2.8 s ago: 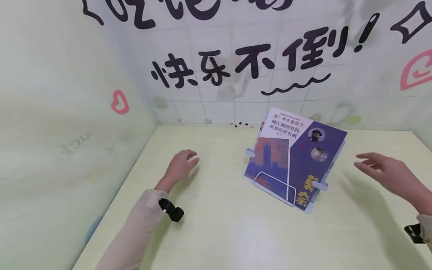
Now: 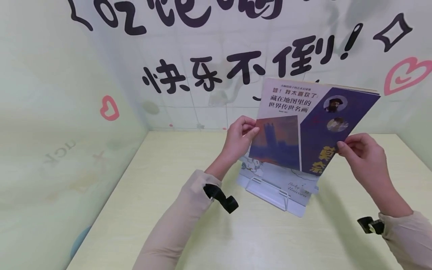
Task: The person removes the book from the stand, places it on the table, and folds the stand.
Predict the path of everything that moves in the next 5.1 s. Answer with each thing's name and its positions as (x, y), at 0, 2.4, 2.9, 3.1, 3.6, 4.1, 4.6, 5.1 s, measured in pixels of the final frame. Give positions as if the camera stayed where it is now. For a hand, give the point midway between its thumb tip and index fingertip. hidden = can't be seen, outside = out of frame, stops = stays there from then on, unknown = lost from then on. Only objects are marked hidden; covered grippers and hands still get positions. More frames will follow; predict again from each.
purple and white book: (306, 124) (393, 220) (394, 220) (395, 221) (387, 211) stops
light blue unicorn book stand: (277, 180) (277, 180) (277, 180) (277, 180) (277, 180) (277, 180) (287, 165) (287, 163)
left hand: (252, 127) (338, 221) (339, 222) (337, 222) (325, 214) (287, 181) (240, 147) (244, 144)

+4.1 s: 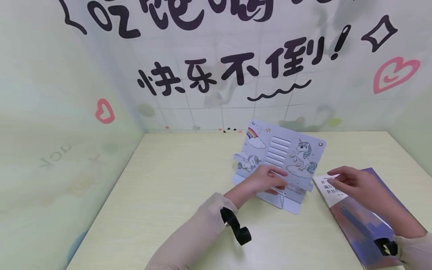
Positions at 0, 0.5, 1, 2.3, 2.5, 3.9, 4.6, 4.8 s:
light blue unicorn book stand: (279, 164) (278, 165) (278, 165) (266, 164) (264, 163) (256, 166) stops
left hand: (281, 179) (235, 147) (240, 144) (230, 154) (228, 155) (230, 171) stops
right hand: (322, 178) (308, 174) (305, 172) (294, 162) (291, 157) (272, 147) (261, 185) (260, 185)

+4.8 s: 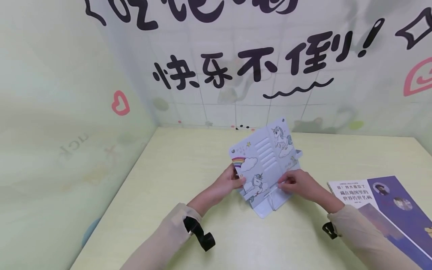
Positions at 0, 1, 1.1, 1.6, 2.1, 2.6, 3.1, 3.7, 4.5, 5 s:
light blue unicorn book stand: (268, 167) (265, 165) (265, 165) (264, 166) (265, 167) (264, 168) (266, 168) (278, 168) stops
left hand: (241, 170) (250, 180) (251, 180) (261, 183) (255, 182) (240, 144) (250, 141) (276, 133) (271, 142) (248, 179)
right hand: (273, 186) (272, 174) (272, 173) (271, 170) (275, 168) (262, 185) (266, 186) (283, 181) (291, 180) (291, 180)

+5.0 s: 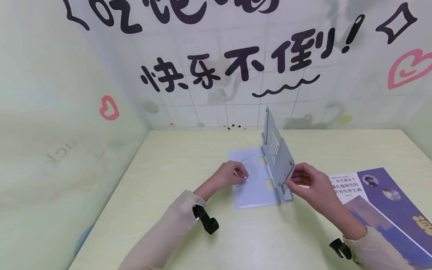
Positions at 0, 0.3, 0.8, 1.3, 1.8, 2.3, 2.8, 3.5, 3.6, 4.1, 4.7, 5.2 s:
light blue unicorn book stand: (270, 165) (270, 165) (269, 166) (265, 168) (253, 166) (247, 171) (248, 175) stops
left hand: (240, 178) (243, 181) (245, 181) (253, 140) (229, 148) (209, 167) (207, 179) stops
right hand: (280, 177) (280, 178) (279, 179) (268, 180) (250, 187) (236, 198) (232, 203) (240, 194) (246, 190) (274, 181) (274, 183) (270, 183)

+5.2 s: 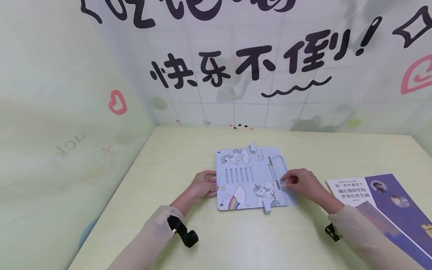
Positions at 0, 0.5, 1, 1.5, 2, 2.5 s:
left hand: (212, 180) (212, 180) (211, 176) (219, 148) (245, 144) unknown
right hand: (277, 184) (275, 185) (276, 188) (271, 217) (266, 217) unknown

